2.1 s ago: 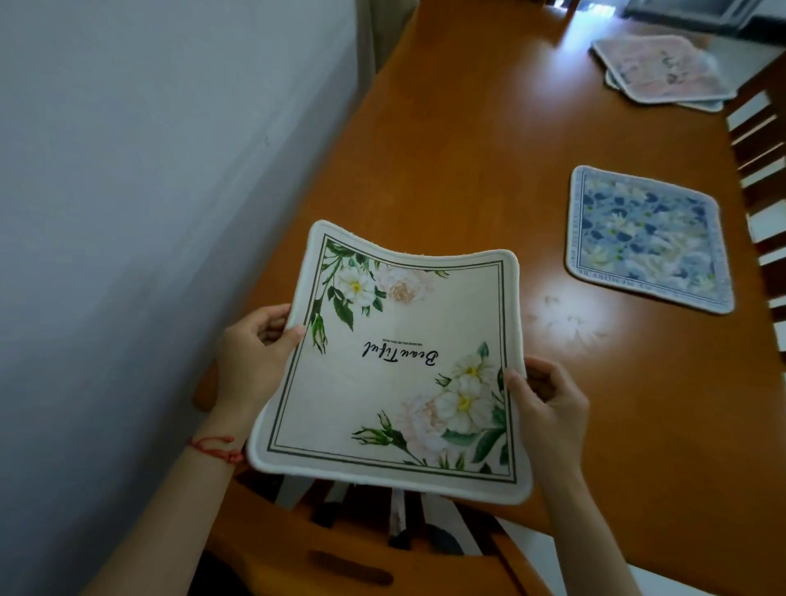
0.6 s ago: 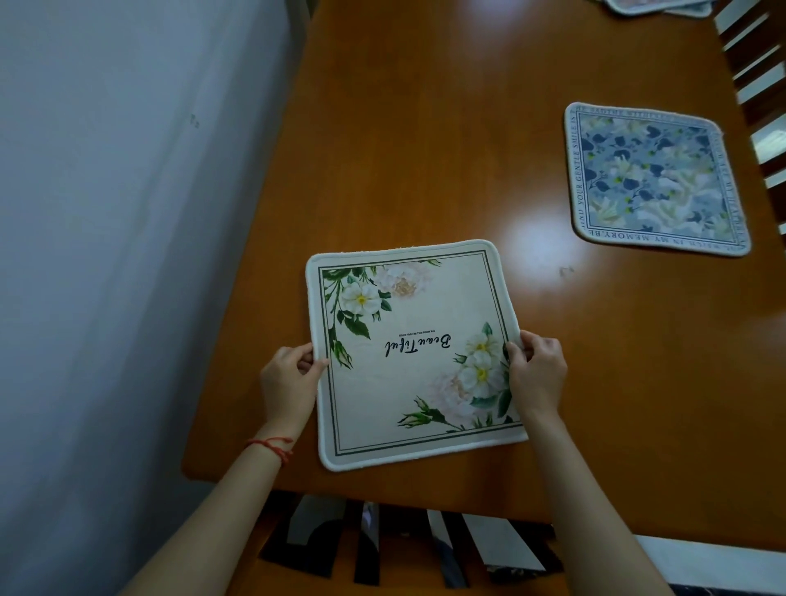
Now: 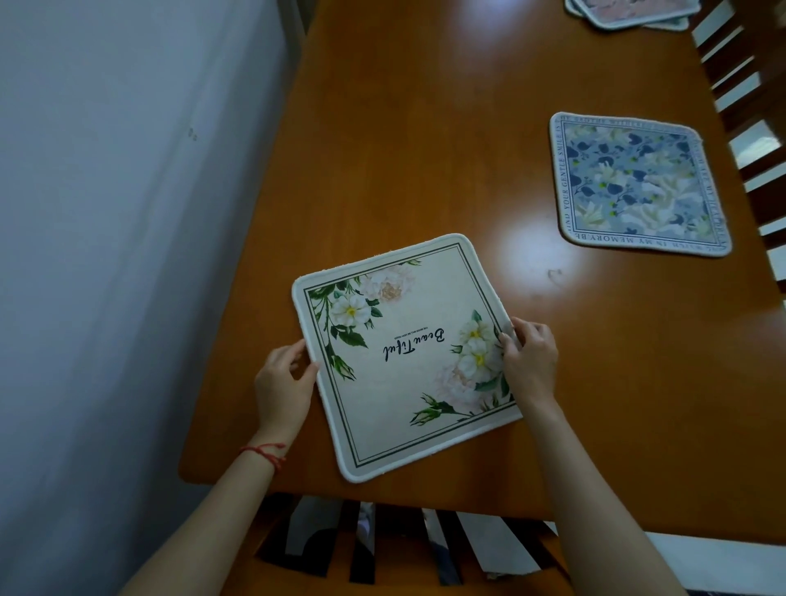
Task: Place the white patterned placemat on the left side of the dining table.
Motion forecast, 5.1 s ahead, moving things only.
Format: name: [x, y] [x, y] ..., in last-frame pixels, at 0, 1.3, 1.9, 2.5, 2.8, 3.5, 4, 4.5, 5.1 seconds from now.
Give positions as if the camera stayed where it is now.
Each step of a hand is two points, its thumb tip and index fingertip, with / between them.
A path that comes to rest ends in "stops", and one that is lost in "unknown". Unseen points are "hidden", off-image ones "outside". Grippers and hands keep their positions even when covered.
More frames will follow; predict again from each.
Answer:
left hand: [317, 360]/[304, 336] [374, 268]/[378, 249] [333, 304]/[329, 282] [315, 327]/[311, 305] [325, 306]/[320, 285] [324, 374]/[319, 345] [320, 380]/[309, 353] [326, 288]/[316, 262] [344, 286]/[338, 259]
right hand: [504, 334]/[514, 317] [510, 411]/[532, 396] [508, 352]/[527, 334] [498, 334]/[514, 313] [490, 362]/[510, 342] [472, 303]/[496, 279] [458, 279]/[478, 255] [510, 353]/[536, 335] [502, 380]/[525, 361]

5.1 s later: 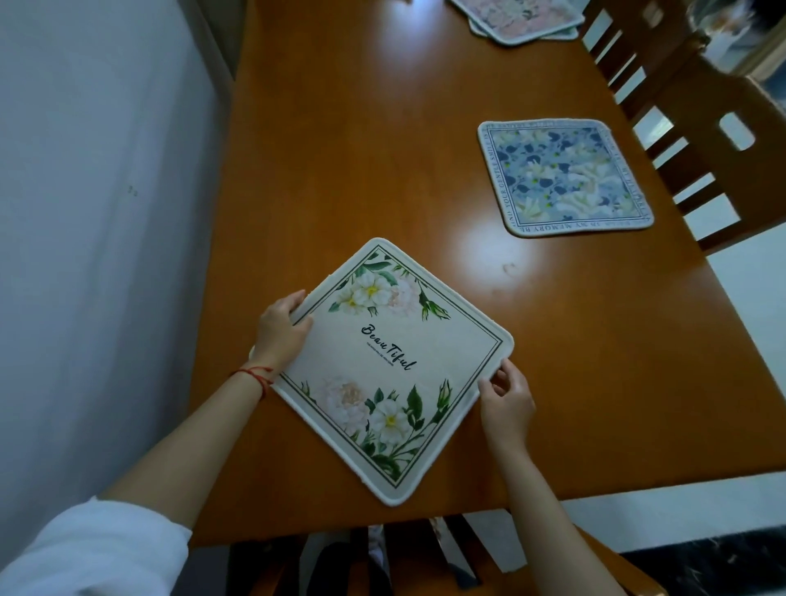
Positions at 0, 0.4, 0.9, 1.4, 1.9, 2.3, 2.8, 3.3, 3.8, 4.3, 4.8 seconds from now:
left hand: [313, 315]/[303, 290] [294, 356]/[279, 332] [307, 389]/[287, 362] [293, 374]/[277, 351] [293, 379]/[278, 354] [300, 383]/[285, 358] [301, 392]/[286, 365] [304, 393]/[290, 366] [320, 394]/[308, 365] [420, 406]/[402, 380] [590, 458]/[565, 416]
right hand: [480, 376]/[499, 355] [470, 345]/[487, 321] [475, 335]/[485, 313] [470, 348]/[480, 325] [472, 345]/[480, 322] [479, 350]/[487, 325] [480, 360]/[489, 333] [481, 365]/[491, 337] [473, 367]/[488, 342] [519, 405]/[541, 368] [702, 507]/[738, 480]

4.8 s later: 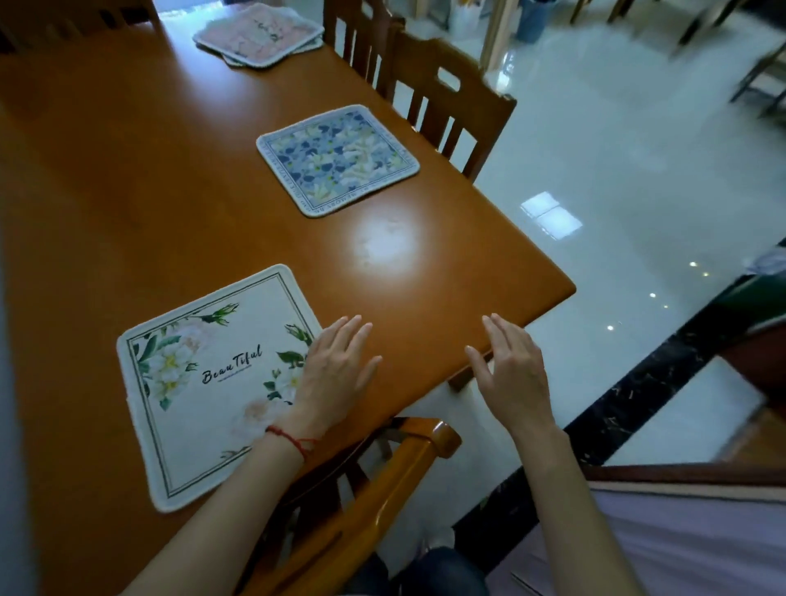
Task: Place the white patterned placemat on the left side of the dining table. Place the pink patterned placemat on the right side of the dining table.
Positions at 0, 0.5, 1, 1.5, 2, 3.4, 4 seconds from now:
left hand: [379, 356]/[365, 336] [552, 371]/[529, 343] [622, 357]/[591, 338] [719, 323]/[669, 312] [757, 247]/[707, 251] [686, 79]/[652, 101] [603, 37]/[575, 63]
right hand: [466, 350]/[484, 319] [656, 416]/[683, 396] [731, 433]/[745, 434] outside outside [757, 78]/[747, 92] [654, 26]/[647, 28]

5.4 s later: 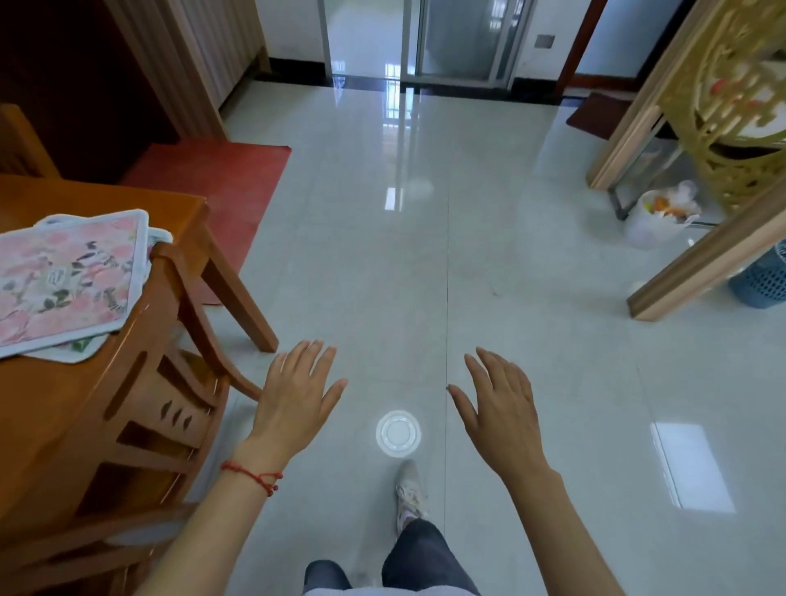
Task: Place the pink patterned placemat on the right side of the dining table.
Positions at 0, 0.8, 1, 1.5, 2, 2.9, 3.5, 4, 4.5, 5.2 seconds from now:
pink floral placemat: [59, 278] [59, 278] [59, 278] [59, 278] [59, 278] [59, 278] [59, 278] [59, 278] [62, 281] [82, 287]
left hand: [345, 366]/[322, 368] [329, 183]/[313, 204] [312, 153]/[300, 178] [276, 117]/[269, 148] [233, 133]/[226, 166] [118, 201]/[104, 227] [86, 242]/[64, 264] [61, 280]/[52, 311] [9, 286]/[24, 328] [41, 332]/[24, 346]
right hand: [455, 380]/[470, 364] [405, 176]/[417, 178] [382, 137]/[395, 145] [336, 95]/[343, 100] [272, 94]/[275, 105] [135, 132]/[142, 149] [83, 150]/[92, 166] [65, 194]/[70, 205] [54, 219]/[49, 222] [64, 218]/[64, 223]

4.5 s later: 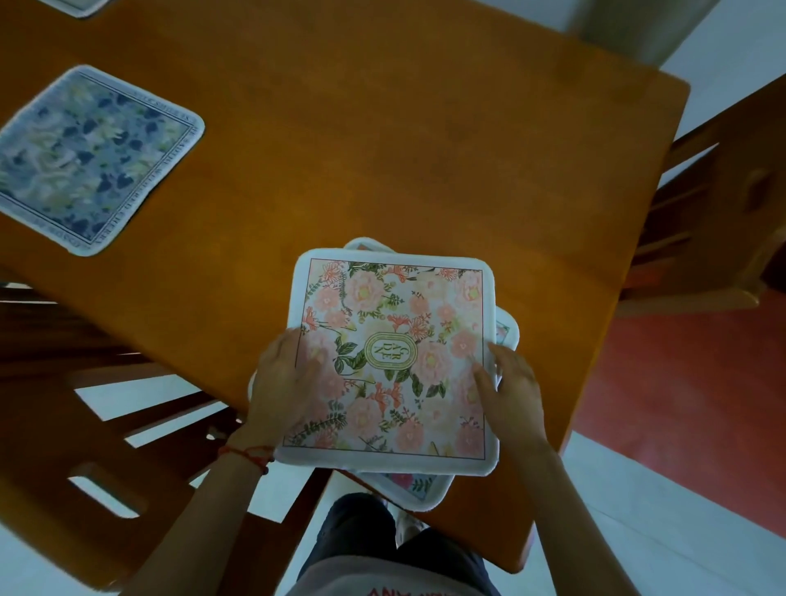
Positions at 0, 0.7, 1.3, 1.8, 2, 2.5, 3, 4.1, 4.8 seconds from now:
pink floral placemat: [391, 351] [394, 361] [402, 364] [436, 384] [467, 403] [586, 517] outside outside outside
left hand: [320, 347]/[306, 334] [300, 348]/[296, 329] [311, 348]/[302, 330] [350, 354]/[345, 329] [390, 364]/[385, 339] [542, 462]/[543, 428] outside/[766, 577] outside outside
right hand: [472, 361]/[485, 341] [488, 361]/[491, 352] [497, 373]/[505, 364] [542, 424]/[553, 409] [582, 466]/[592, 453] outside outside outside outside

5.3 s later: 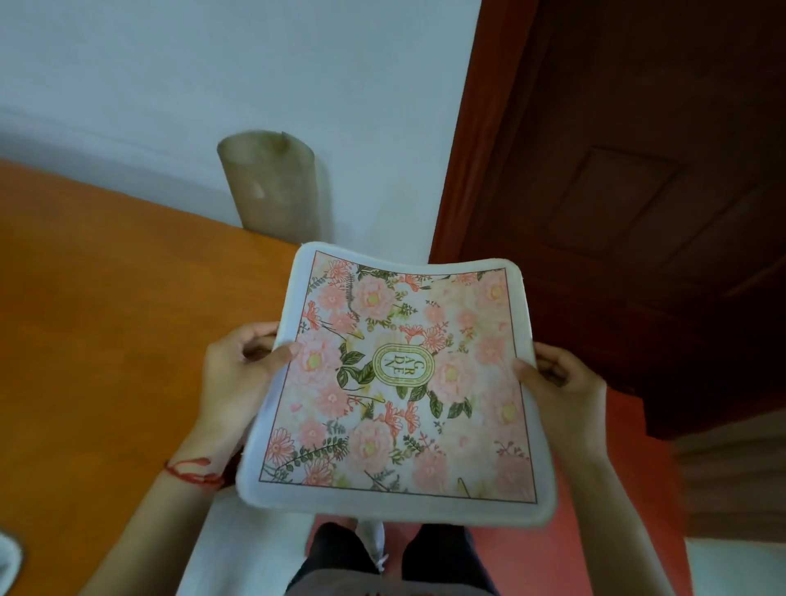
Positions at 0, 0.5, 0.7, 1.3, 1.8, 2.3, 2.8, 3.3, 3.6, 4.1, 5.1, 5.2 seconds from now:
pink floral placemat: [403, 367] [352, 304] [315, 306] [153, 321] [138, 320] [141, 334] [144, 342] [140, 339] [137, 339] [130, 339] stops
left hand: [298, 344]/[293, 323] [249, 322]/[234, 315] [213, 340]/[192, 336] [33, 386]/[7, 387] [42, 386]/[17, 389] [65, 404]/[48, 412] [69, 413]/[58, 420] [63, 408]/[59, 412] [76, 416]/[62, 414] [117, 416]/[98, 427] [6, 393]/outside [8, 390]/outside
right hand: [515, 360]/[521, 342] [431, 260]/[431, 246] [388, 248]/[385, 236] [226, 250]/[220, 239] [195, 255]/[187, 249] [188, 274]/[182, 271] [194, 283]/[193, 281] [192, 283]/[187, 276] [181, 283]/[175, 273] [141, 282]/[134, 270] [214, 299]/[216, 284] [213, 301]/[215, 288]

